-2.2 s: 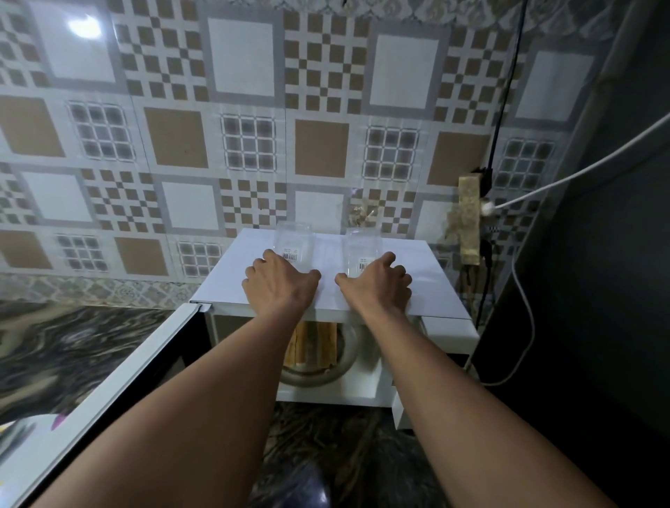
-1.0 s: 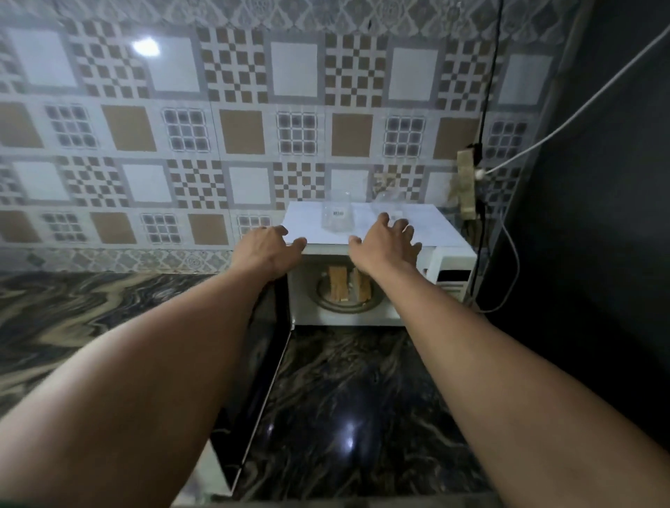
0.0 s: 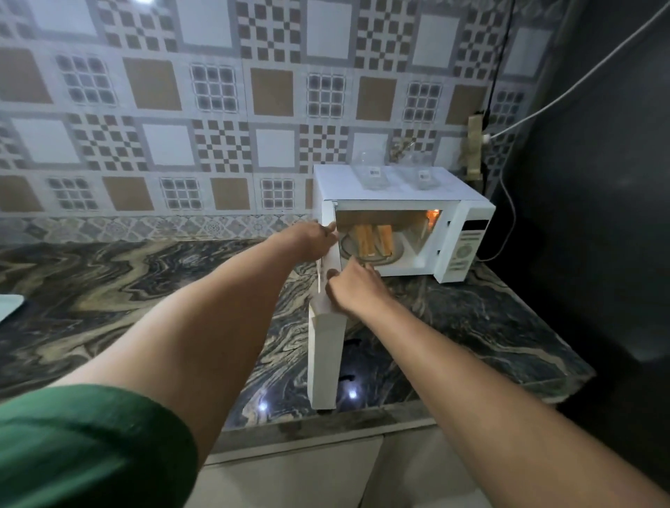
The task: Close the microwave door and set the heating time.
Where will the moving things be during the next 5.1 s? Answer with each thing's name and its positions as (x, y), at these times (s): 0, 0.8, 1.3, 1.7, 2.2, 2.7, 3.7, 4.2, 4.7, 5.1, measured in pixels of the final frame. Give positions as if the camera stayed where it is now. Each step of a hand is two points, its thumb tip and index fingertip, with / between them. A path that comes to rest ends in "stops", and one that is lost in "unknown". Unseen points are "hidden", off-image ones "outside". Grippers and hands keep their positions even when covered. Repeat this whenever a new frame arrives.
white microwave door with dark window: (327, 314) (388, 278) (396, 249) (395, 246) (387, 243) (387, 245) (373, 243) stops
left hand: (335, 230)/(325, 224) (395, 221)/(375, 208) (428, 208)/(399, 190) (428, 203)/(394, 185) (426, 201)/(392, 188) (425, 201)/(390, 194) (430, 226)/(410, 203) (438, 299)/(418, 284) stops
right hand: (331, 273)/(350, 263) (429, 254)/(438, 220) (447, 222)/(452, 195) (434, 210)/(441, 185) (435, 203)/(435, 190) (433, 201)/(434, 190) (459, 228)/(463, 201) (470, 255)/(481, 239) (465, 250)/(475, 244) (463, 257)/(472, 251)

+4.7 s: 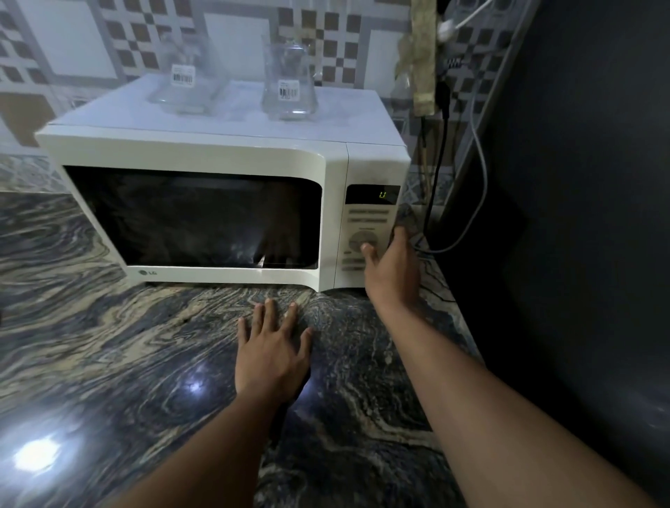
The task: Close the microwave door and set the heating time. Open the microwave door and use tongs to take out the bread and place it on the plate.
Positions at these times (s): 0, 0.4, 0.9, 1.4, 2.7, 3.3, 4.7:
left hand: (310, 326)/(293, 297) (310, 327)/(294, 298) (310, 326)/(293, 298) (302, 328)/(288, 297) (307, 337)/(290, 305) (306, 336)/(291, 305) (327, 333)/(307, 300)
right hand: (368, 241)/(392, 231) (364, 254)/(384, 244) (370, 259)/(387, 245) (344, 334)/(361, 306) (342, 337)/(359, 307) (345, 335)/(361, 306) (364, 269)/(379, 267)

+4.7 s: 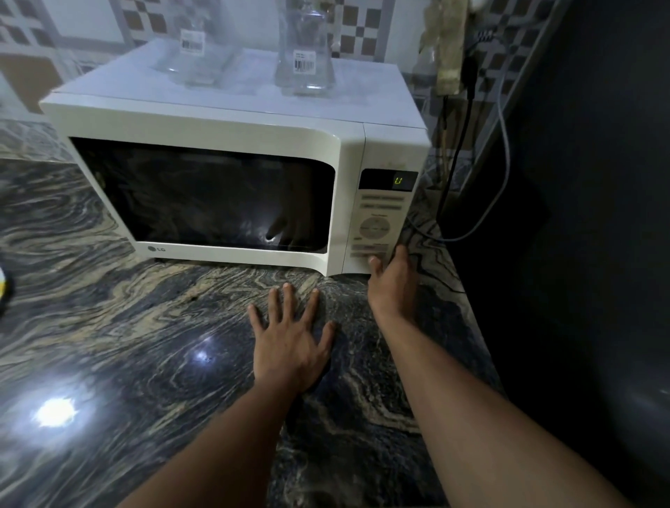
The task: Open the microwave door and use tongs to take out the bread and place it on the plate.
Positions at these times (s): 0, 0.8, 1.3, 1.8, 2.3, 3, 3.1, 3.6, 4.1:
white microwave door with dark window: (207, 195) (207, 195) (207, 195) (215, 194) (217, 195) (209, 219) (206, 225) (174, 247) (138, 301)
left hand: (333, 319)/(314, 284) (324, 268)/(312, 251) (340, 194)/(338, 210) (335, 200)/(333, 222) (342, 195)/(342, 215) (329, 244)/(321, 265) (319, 256)/(314, 274) (295, 199)/(226, 206) (36, 322)/(86, 278)
right hand: (373, 255)/(390, 254) (388, 175)/(442, 134) (383, 138)/(385, 111) (391, 142)/(382, 112) (400, 136)/(378, 114) (390, 152)/(381, 118) (388, 153)/(380, 120) (264, 145)/(248, 132) (112, 218)/(33, 179)

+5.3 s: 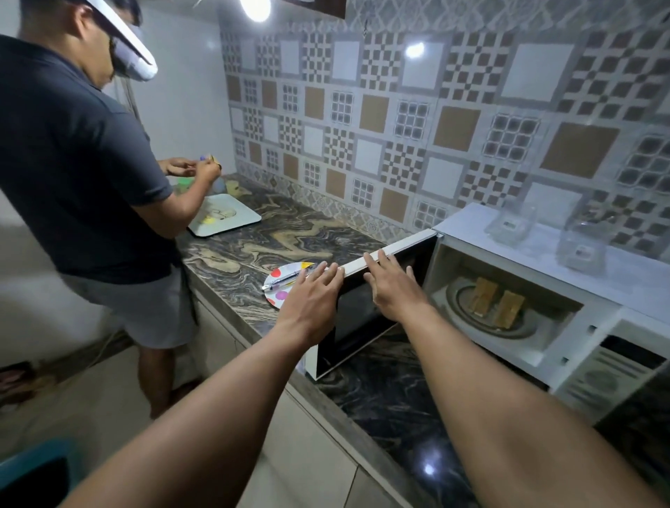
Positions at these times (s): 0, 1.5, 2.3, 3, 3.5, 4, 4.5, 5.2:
white microwave door with dark window: (366, 304) (362, 285) stops
polka-dot plate: (288, 285) (288, 285) (288, 285) (297, 283) (297, 278) (292, 268) (279, 255) (231, 262)
metal tongs: (285, 279) (285, 279) (285, 279) (285, 279) (290, 272) (286, 261) (271, 247) (223, 252)
left hand: (328, 294)/(340, 261) (264, 240)/(269, 226) (279, 251)/(286, 245) (284, 271)/(288, 267) (289, 266)/(291, 261) (285, 257)/(297, 248) (271, 243)/(281, 232) (222, 254)/(238, 236)
right hand: (367, 271)/(367, 252) (305, 227)/(327, 215) (311, 259)/(332, 251) (320, 295)/(341, 300) (317, 290)/(329, 289) (313, 277)/(336, 277) (307, 268)/(325, 260) (250, 289)/(277, 272)

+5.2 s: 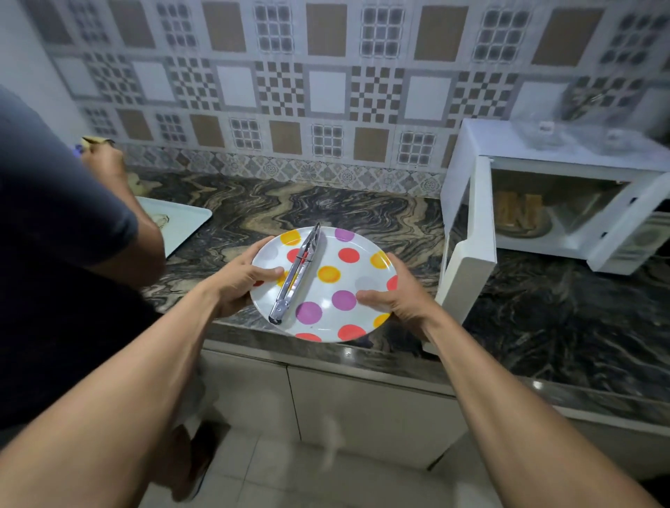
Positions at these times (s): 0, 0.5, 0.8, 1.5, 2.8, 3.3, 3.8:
polka-dot plate: (326, 282) (345, 323) (395, 353) (600, 429) (597, 328) (558, 315) (538, 315)
metal tongs: (296, 273) (307, 318) (357, 351) (596, 456) (596, 322) (557, 305) (534, 305)
left hand: (287, 276)/(290, 243) (297, 318)/(304, 272) (342, 354)/(346, 295) (540, 433)/(537, 368) (575, 326)/(564, 295) (550, 312)/(531, 280) (521, 310)/(505, 286)
right hand: (359, 302)/(368, 267) (382, 355)/(398, 300) (446, 393)/(458, 325) outside outside (613, 331)/(606, 300) (585, 328)/(582, 301)

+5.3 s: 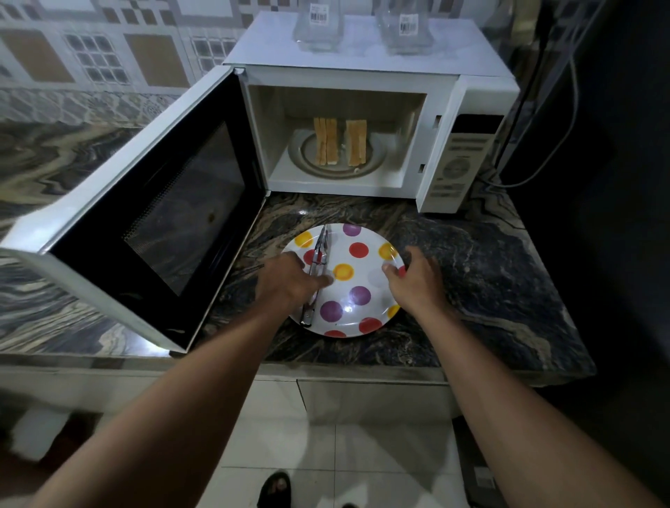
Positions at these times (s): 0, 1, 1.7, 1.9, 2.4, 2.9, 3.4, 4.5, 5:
metal tongs: (316, 274) (347, 203) (369, 187) (377, 189) (366, 169) (359, 160) (366, 160) (369, 264) (371, 275)
triangular bread sandwich: (356, 142) (356, 142) (356, 142) (356, 142) (356, 142) (356, 142) (360, 141) (359, 235) (361, 249)
left hand: (333, 274)/(307, 274) (357, 196)/(355, 204) (306, 226)/(307, 223) (297, 264)/(279, 243) (301, 269)/(281, 244) (299, 262)/(281, 241) (298, 262)/(281, 241) (304, 271)/(277, 250) (305, 270)/(278, 248)
right hand: (386, 263)/(405, 250) (345, 263)/(342, 262) (363, 211)/(369, 231) (377, 209)/(385, 227) (367, 176)/(380, 183) (363, 174)/(365, 182) (370, 167)/(374, 177) (375, 282)/(389, 284) (372, 294)/(395, 294)

